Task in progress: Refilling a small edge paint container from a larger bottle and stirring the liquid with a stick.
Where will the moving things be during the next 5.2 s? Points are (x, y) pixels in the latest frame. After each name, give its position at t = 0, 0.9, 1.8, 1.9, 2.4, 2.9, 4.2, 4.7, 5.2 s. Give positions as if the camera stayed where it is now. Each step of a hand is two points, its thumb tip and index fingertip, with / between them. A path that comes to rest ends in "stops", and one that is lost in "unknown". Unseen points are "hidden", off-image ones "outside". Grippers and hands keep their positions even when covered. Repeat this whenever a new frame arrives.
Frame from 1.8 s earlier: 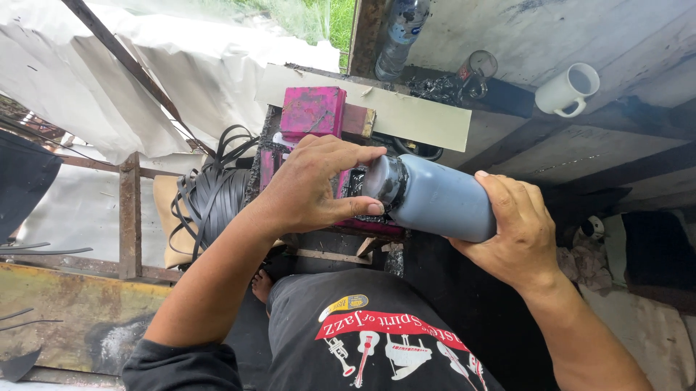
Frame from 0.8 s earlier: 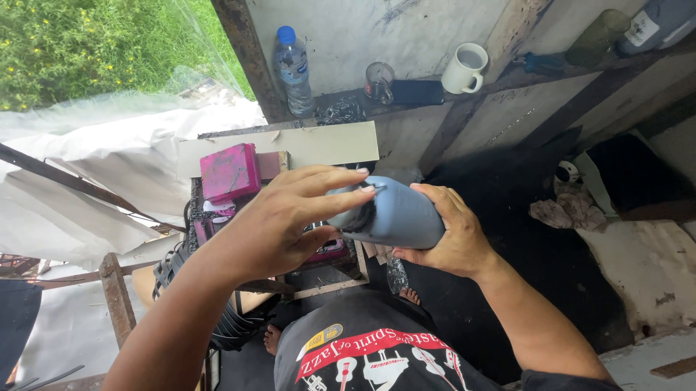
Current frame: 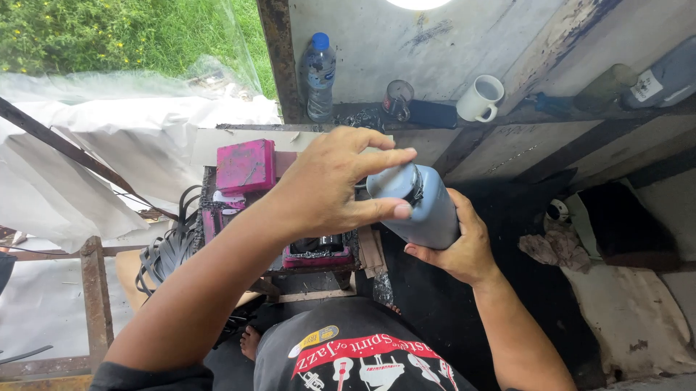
large blue-grey paint bottle: (419, 206) (474, 138) (385, 90) (389, 90) (361, 85) (357, 82) (333, 91) stops
clear water bottle with blue cap: (319, 78) (319, 78) (319, 78) (319, 78) (319, 78) (319, 78) (312, 77) (308, 80) (332, 84)
left hand: (405, 212)/(413, 155) (295, 215)/(291, 159) (158, 340)/(128, 317) (158, 339)/(133, 318) (171, 345)/(150, 324) (182, 336)/(161, 312) (199, 312)/(184, 291) (181, 343)/(163, 323) (209, 305)/(195, 286)
right hand: (409, 250)/(440, 191) (449, 169)/(485, 142) (370, 122)/(393, 110) (367, 116)/(395, 108) (349, 111)/(374, 99) (348, 104)/(371, 105) (307, 87)/(337, 59) (299, 74)/(324, 63) (323, 107)/(358, 54)

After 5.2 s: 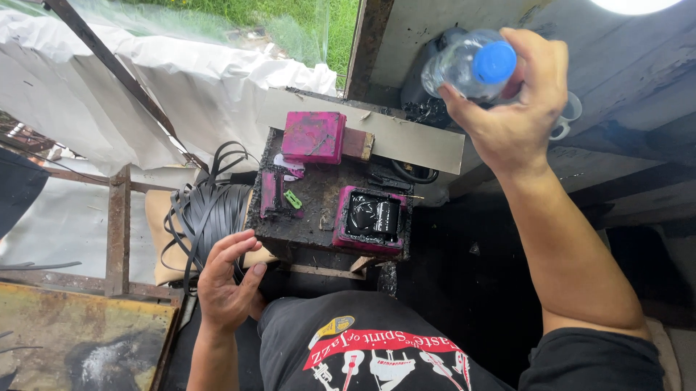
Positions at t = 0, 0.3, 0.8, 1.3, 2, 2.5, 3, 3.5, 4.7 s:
clear water bottle with blue cap: (465, 67) (495, 134) (477, 214) (476, 199) (473, 200) (474, 198) (469, 200) (460, 73) (397, 66)
left hand: (261, 264)/(252, 242) (276, 251)/(271, 231) (266, 253)/(257, 231) (259, 260)/(249, 240) (255, 263)/(246, 244) (255, 263)/(247, 243) (259, 260)/(248, 240) (253, 259)/(244, 239) (245, 265)/(233, 245)
right hand: (440, 90)/(498, 40) (465, 149)/(517, 97) (432, 241)/(424, 200) (420, 231)/(412, 192) (411, 233)/(406, 194) (412, 229)/(406, 190) (411, 229)/(411, 188) (435, 83)/(478, 28) (408, 62)/(427, 41)

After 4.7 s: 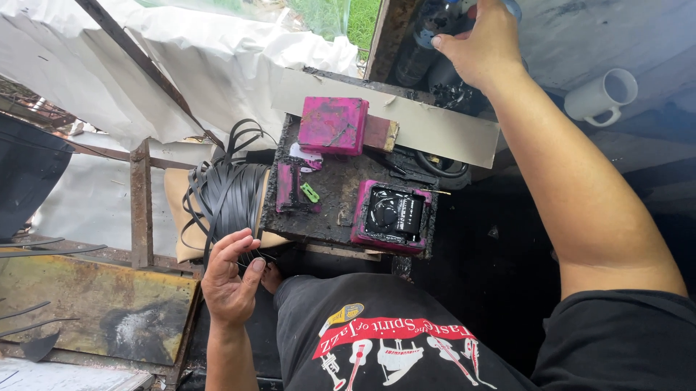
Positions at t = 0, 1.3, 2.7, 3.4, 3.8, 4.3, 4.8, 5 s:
clear water bottle with blue cap: (426, 41) (410, 61) stops
thin stirring stick: (438, 192) (411, 204) (398, 219) (388, 210) (385, 228) (386, 213) (379, 218) (369, 222)
left hand: (260, 260)/(248, 240) (278, 256)/(267, 239) (271, 262)/(261, 246) (265, 277)/(260, 263) (280, 307)/(277, 297) (272, 312)/(267, 307) (273, 316)/(268, 313) (273, 317)/(267, 314)
right hand: (439, 37)/(464, 11) (427, 202)/(427, 203) (415, 216)/(417, 218) (410, 206)/(410, 206) (403, 221)/(400, 223) (398, 207)/(403, 209) (390, 212)/(395, 217) (378, 217)/(381, 223)

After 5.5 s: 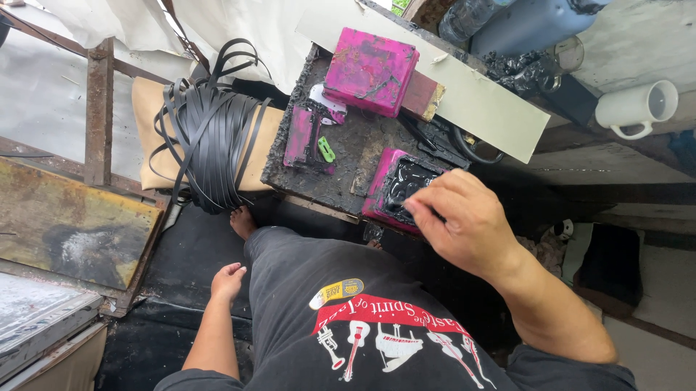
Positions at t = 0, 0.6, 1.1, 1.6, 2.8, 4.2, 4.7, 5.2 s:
thin stirring stick: (399, 206) (409, 185) (404, 182) (430, 178) (431, 209) (437, 196) stops
black scissors: (474, 148) (474, 148) (474, 148) (474, 148) (474, 148) (474, 148) (475, 138) (480, 133)
left hand: (246, 268)/(240, 265) (244, 268)/(238, 265) (246, 266)/(240, 263) (248, 269)/(242, 266) (391, 236)/(400, 220) (424, 197)/(427, 194) stops
right hand: (410, 196)/(413, 205) (425, 181)/(428, 189) (421, 179)/(423, 188) (445, 173)/(445, 183) (431, 222)/(433, 217) (503, 148)/(491, 150) (507, 145)/(492, 151) (494, 159)/(494, 138)

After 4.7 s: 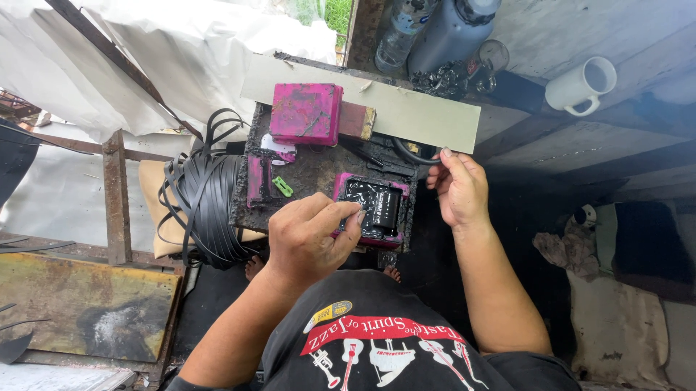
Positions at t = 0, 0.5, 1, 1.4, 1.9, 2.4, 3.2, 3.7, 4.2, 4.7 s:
black scissors: (413, 151) (417, 146) (416, 141) (415, 143) (412, 149) (400, 142) (381, 139) (380, 134) hidden hidden
right hand: (446, 151)/(435, 159) (438, 165)/(433, 148) (417, 154)/(428, 134) (446, 156)/(423, 144) (434, 154)/(446, 156) (409, 153)/(409, 148) (392, 146)/(394, 136) (388, 144)/(392, 142) stops

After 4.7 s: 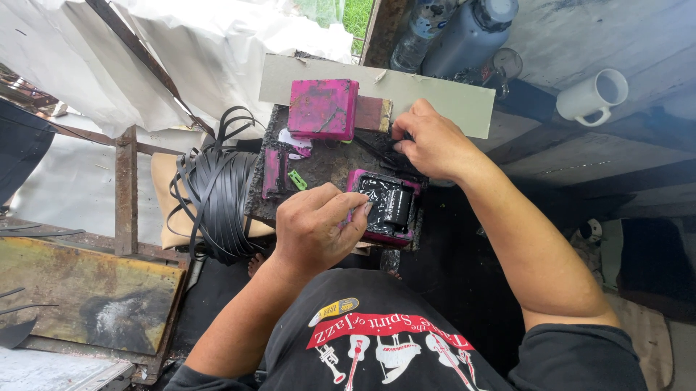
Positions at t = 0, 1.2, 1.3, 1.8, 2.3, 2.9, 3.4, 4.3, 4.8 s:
thin stirring stick: (372, 197) (370, 194) (373, 193) (370, 195) (358, 202) (333, 206) (335, 205) (348, 205) (327, 177)
flat paint-coated spatula stick: hidden (435, 166) (441, 167) (434, 190) (393, 198) (368, 217) (360, 216) (365, 207) (375, 205)
left hand: (361, 202)/(363, 199) (357, 195)/(361, 192) (356, 196)/(362, 193) (352, 195)/(359, 193) (337, 196)/(338, 194) (314, 201)/(318, 199) (319, 199)/(321, 198) (328, 195)/(330, 198) (306, 171)/(308, 168)
right hand: (399, 146)/(399, 142) (451, 163)/(441, 144) (454, 167)/(458, 140) (453, 206)/(444, 202) (416, 200)/(408, 201) (384, 210)/(376, 215) (381, 210)/(371, 213) (382, 201)/(374, 203) (398, 199)/(389, 197)

